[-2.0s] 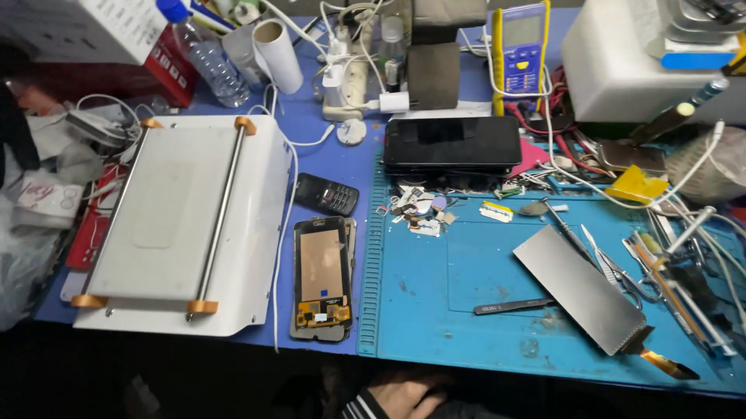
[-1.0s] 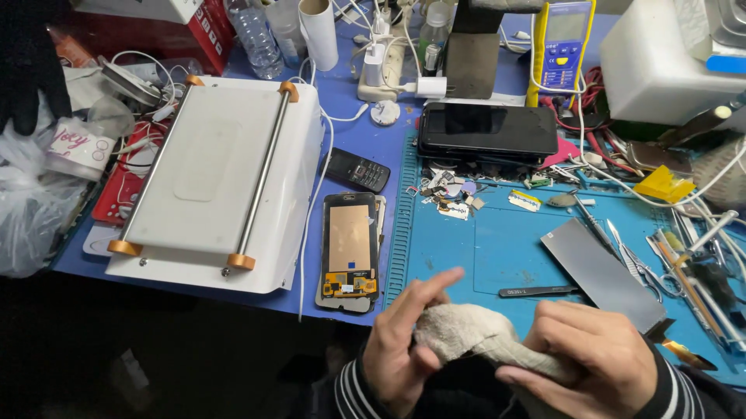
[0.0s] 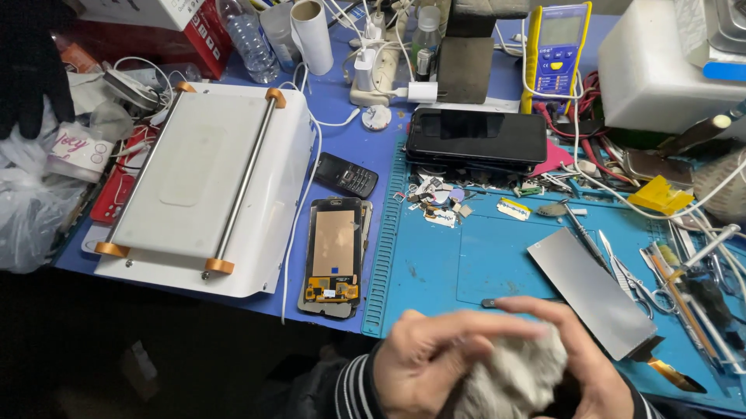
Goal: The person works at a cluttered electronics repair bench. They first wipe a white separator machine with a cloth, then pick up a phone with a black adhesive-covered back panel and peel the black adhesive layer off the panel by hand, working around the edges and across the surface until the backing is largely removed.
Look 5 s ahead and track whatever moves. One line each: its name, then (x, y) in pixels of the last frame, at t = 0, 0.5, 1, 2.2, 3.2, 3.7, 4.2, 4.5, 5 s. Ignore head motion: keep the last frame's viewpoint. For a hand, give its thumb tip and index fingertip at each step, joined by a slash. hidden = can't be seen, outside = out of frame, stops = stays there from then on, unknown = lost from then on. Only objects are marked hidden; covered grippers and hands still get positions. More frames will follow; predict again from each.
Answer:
grey-white cloth: (515, 375) (477, 388) (476, 355) (216, 74) (143, 154) (140, 82) (234, 61) (275, 118) (261, 208)
left hand: (483, 345)/(519, 324) (449, 339)/(458, 330) (454, 396)/(453, 389) (178, 270)/(161, 240) (191, 263)/(161, 244) (200, 261)/(165, 240) (203, 261)/(161, 237) (162, 285)/(165, 247) (162, 281)/(182, 249)
right hand: (527, 390)/(516, 300) outside/(527, 348) (470, 396)/(467, 355) (234, 93)/(218, 88) (163, 186)/(141, 187) (194, 199)/(161, 210) (294, 83)/(276, 82) (291, 122)/(282, 118) (279, 211)/(268, 213)

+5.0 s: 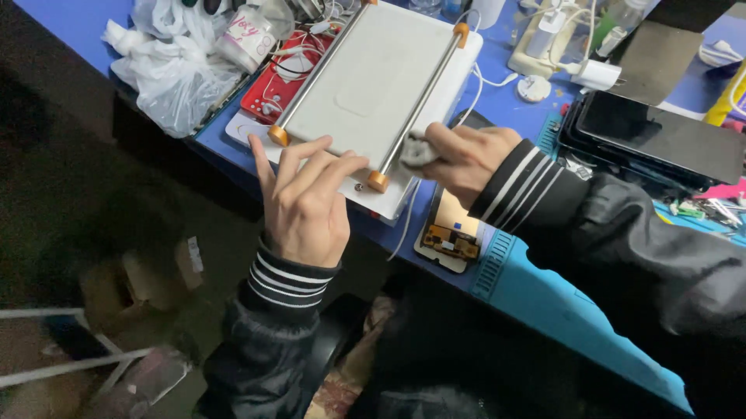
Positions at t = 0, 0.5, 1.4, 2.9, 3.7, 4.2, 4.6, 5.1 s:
grey-white cloth: (417, 151) (455, 126) (453, 40) (351, 189) (272, 162) (417, 401) outside outside
left hand: (334, 188)/(366, 163) (334, 190)/(360, 155) (337, 181)/(352, 161) (206, 233)/(193, 222) (197, 270)/(193, 260) (306, 245)/(288, 193) (243, 211)/(233, 220) (591, 409)/(596, 386)
right hand: (435, 161)/(421, 159) (469, 149)/(458, 142) (454, 71)/(453, 39) (359, 211)/(363, 186) (289, 201)/(293, 184) (431, 412)/(430, 399) outside outside

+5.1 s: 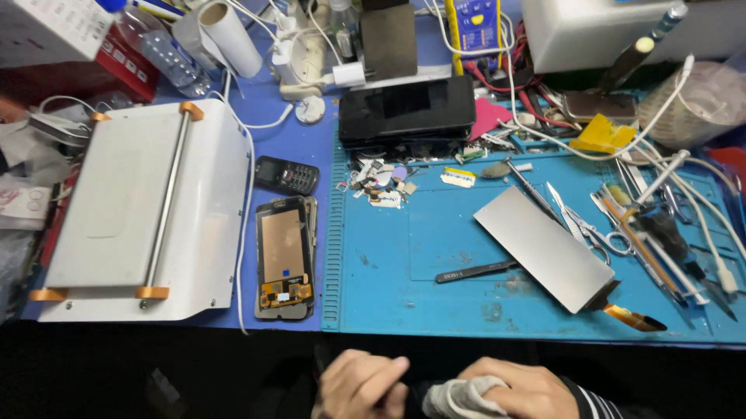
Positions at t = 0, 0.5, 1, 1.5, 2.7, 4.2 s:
grey-white cloth: (464, 398) (502, 389) (692, 341) outside (665, 192) (665, 192)
phone display panel with silver and black sides: (543, 248) (543, 248) (543, 248) (543, 248) (596, 184) (478, 257)
black tweezers: (476, 271) (476, 271) (476, 271) (476, 271) (502, 260) (377, 248)
left hand: (400, 384)/(400, 358) (495, 399)/(490, 383) (482, 285)/(482, 259) (480, 271)/(483, 248) (472, 266)/(473, 249) (417, 276)/(377, 203)
right hand: (479, 409)/(472, 401) outside/(487, 382) (636, 355)/(674, 365) (736, 218)/(725, 209) (655, 200)/(639, 179) (520, 233)/(500, 218)

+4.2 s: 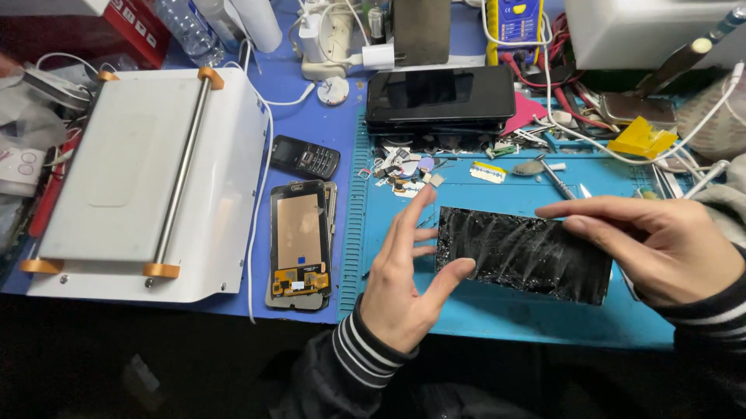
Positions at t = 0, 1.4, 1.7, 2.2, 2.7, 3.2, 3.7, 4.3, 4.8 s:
phone display panel with silver and black sides: (525, 254) (517, 223) (505, 231) (494, 226) (494, 233) (532, 205) (506, 227) stops
left hand: (474, 270)/(431, 189) (474, 272)/(472, 235) (468, 263)/(465, 234) (456, 249)/(459, 225) (465, 261)/(457, 234) (454, 250)/(454, 217) (483, 232)/(477, 212) (484, 231)/(478, 198) (484, 226)/(475, 190)
right hand: (578, 231)/(554, 214) (567, 214)/(566, 193) (558, 214)/(553, 194) (534, 234)/(531, 202) (531, 235)/(532, 207) (567, 210)/(581, 191) (535, 235)/(548, 214) (559, 174)/(559, 178) (554, 173)/(558, 173)

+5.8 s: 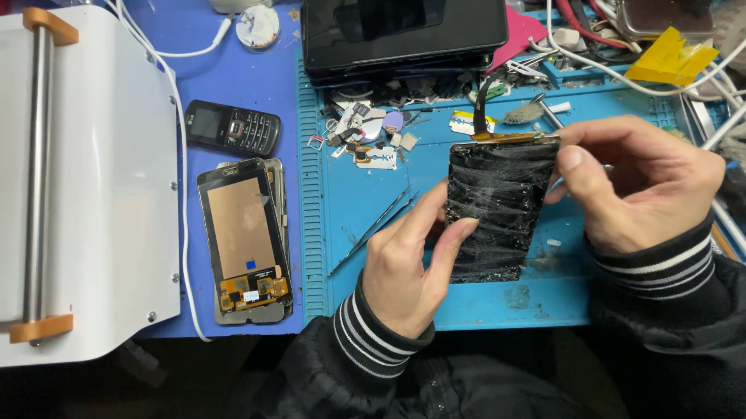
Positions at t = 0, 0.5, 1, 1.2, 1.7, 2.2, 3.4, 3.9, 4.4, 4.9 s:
left hand: (470, 227)/(450, 179) (468, 227)/(448, 181) (468, 228)/(450, 178) (468, 228)/(448, 180) (470, 227)/(449, 184) (471, 226)/(449, 181) (468, 228)/(448, 182) (469, 228)/(446, 185) (471, 231)/(457, 183) (475, 227)/(448, 164)
right hand: (564, 150)/(564, 143) (550, 151)/(554, 137) (559, 142)/(561, 143) (557, 155)/(559, 143) (554, 148)/(554, 138) (560, 141)/(558, 144) (553, 148)/(551, 147) (568, 142)/(559, 147) (564, 168)/(555, 147) (552, 176)/(551, 146)

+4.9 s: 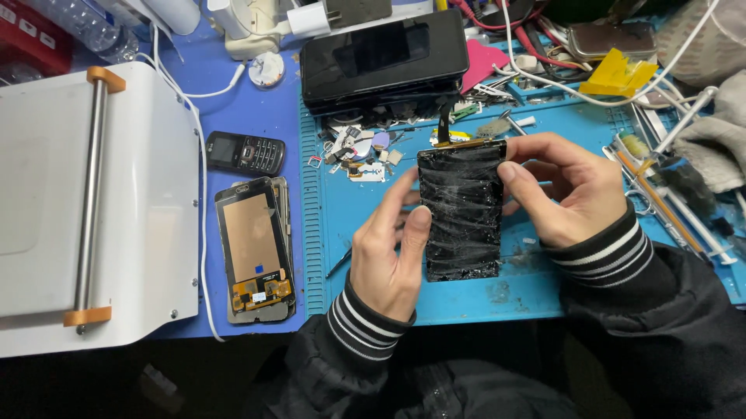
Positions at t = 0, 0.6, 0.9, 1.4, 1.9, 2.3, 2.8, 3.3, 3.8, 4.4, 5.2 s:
phone display panel with silver and black sides: (463, 212) (463, 219) (464, 224) (463, 225) (462, 227) (461, 227) (462, 227) (465, 229) (467, 225) (476, 221) (474, 221)
left hand: (431, 212)/(414, 168) (503, 148)/(478, 147) (501, 147)/(490, 143) (492, 153)/(484, 146) (487, 161)/(483, 140) (485, 155)/(474, 153) (490, 152)/(473, 152) (479, 166)/(478, 150) (500, 152)/(476, 149) (478, 171)/(490, 144) (485, 168)/(487, 145)
right hand: (504, 178)/(501, 154) (507, 180)/(501, 158) (507, 180)/(504, 170) (506, 179)/(501, 165) (505, 178)/(501, 166) (506, 179)/(501, 169) (507, 179)/(502, 166) (514, 162)/(505, 168) (507, 181)/(502, 161) (505, 169)/(506, 169) (508, 165)/(505, 167)

